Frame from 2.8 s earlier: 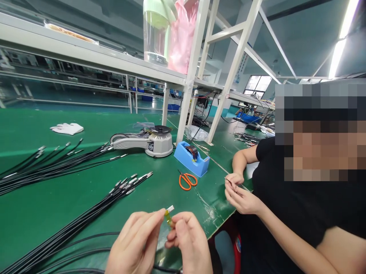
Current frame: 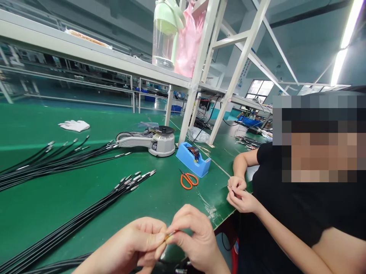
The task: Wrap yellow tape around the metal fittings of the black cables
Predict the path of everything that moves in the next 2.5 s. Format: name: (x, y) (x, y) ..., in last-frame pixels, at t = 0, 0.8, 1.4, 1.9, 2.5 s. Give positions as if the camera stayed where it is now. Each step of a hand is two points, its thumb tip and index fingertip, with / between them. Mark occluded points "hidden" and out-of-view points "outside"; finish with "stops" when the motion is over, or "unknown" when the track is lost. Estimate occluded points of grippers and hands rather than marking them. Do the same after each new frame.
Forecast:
black cable with metal fitting: (168, 235) (180, 227) (170, 231) (183, 231) (182, 232)
piece of yellow tape: (166, 237) (176, 230) (181, 226) hidden hidden
left hand: (168, 232)/(158, 255) (182, 228)/(174, 245) (159, 235)/(159, 246) (185, 229)/(179, 246) (183, 231)/(176, 249)
right hand: (168, 236)/(165, 232) (183, 230)/(183, 236) (186, 223)/(186, 231) (187, 229)/(189, 239) (188, 229)/(186, 238)

